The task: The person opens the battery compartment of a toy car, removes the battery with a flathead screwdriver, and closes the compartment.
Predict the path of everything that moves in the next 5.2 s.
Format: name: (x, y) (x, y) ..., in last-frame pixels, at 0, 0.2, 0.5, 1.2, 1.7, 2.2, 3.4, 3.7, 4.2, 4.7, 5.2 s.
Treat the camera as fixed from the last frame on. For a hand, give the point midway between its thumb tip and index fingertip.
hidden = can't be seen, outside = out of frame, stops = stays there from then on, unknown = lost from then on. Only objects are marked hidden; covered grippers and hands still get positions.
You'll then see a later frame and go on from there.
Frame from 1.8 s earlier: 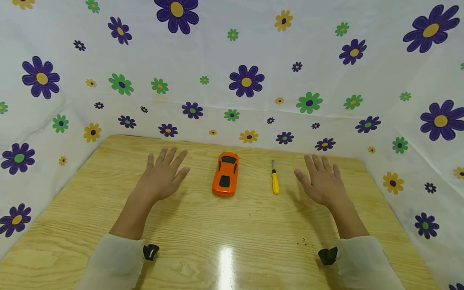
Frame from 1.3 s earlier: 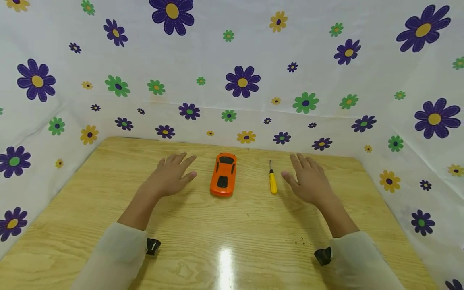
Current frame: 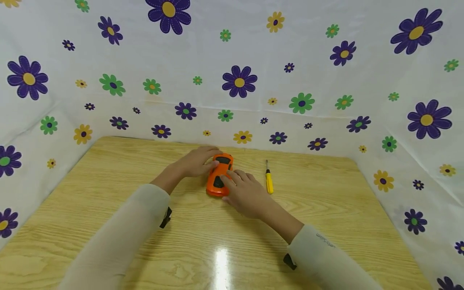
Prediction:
orange toy car: (220, 175) (220, 174) (219, 174) (218, 175) (218, 174) (219, 174) (224, 182) (224, 182) (222, 185) (219, 191) (218, 198)
left hand: (223, 158) (224, 160) (223, 162) (219, 163) (220, 162) (221, 167) (222, 178) (220, 180) (217, 184) (214, 190) (212, 199)
right hand: (223, 187) (220, 189) (218, 188) (226, 185) (223, 185) (220, 186) (235, 187) (236, 186) (235, 188) (235, 195) (235, 203)

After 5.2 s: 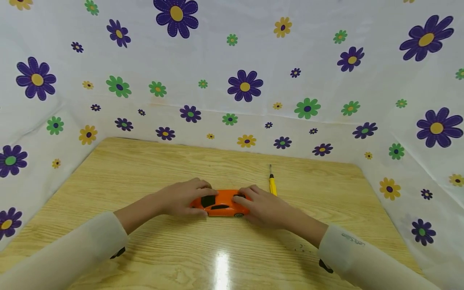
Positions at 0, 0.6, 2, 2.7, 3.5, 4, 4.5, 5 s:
orange toy car: (222, 202) (222, 210) (220, 196) (218, 196) (218, 194) (220, 190) stops
black battery cover: hidden hidden hidden (220, 198) (221, 195) (223, 190) (223, 186) (223, 185)
left hand: (215, 202) (212, 209) (203, 190) (202, 187) (200, 184) (203, 176) stops
right hand: (239, 207) (239, 217) (242, 198) (243, 191) (243, 188) (246, 183) stops

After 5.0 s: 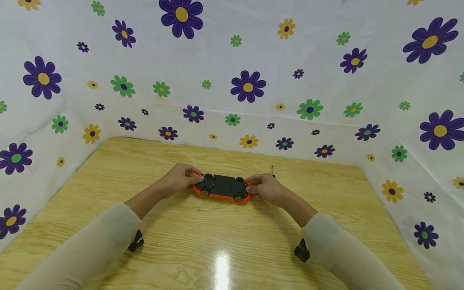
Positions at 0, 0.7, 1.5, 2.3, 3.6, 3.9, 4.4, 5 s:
left hand: (205, 175) (206, 174) (220, 191) (215, 187) (216, 180) (214, 176) stops
right hand: (247, 183) (246, 179) (237, 188) (229, 198) (221, 201) stops

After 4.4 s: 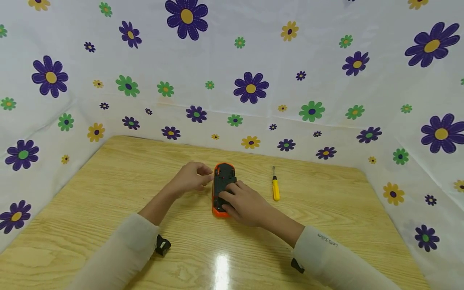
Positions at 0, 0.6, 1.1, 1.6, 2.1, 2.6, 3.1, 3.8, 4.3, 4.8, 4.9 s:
right hand: (222, 200) (222, 200) (222, 200) (222, 200) (227, 190) (232, 179) (233, 176) (232, 179) (231, 180) stops

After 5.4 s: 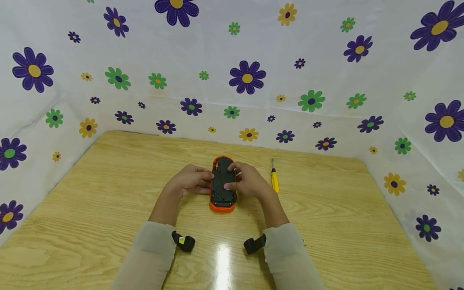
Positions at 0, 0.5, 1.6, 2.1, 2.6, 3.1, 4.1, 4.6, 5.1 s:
black battery cover: (223, 182) (223, 182) (223, 180) (223, 179) (232, 169) (253, 167) (248, 171) stops
right hand: (227, 178) (228, 178) (232, 172) (229, 169) (241, 162) (261, 160) (256, 165) (257, 165) (270, 162)

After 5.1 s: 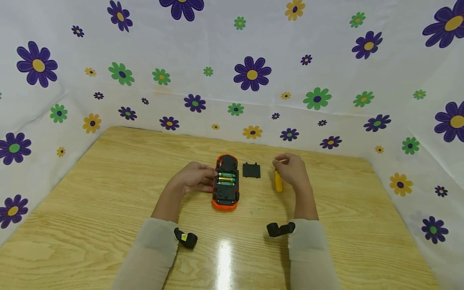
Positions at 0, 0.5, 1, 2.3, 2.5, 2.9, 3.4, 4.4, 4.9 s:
yellow-handled screwdriver: (278, 179) (278, 179) (277, 175) (271, 154) (267, 160) (261, 170) (250, 177) (241, 172) (236, 171)
right hand: (274, 160) (279, 169) (276, 173) (273, 156) (267, 160) (262, 169) (255, 178) (251, 171) (248, 166)

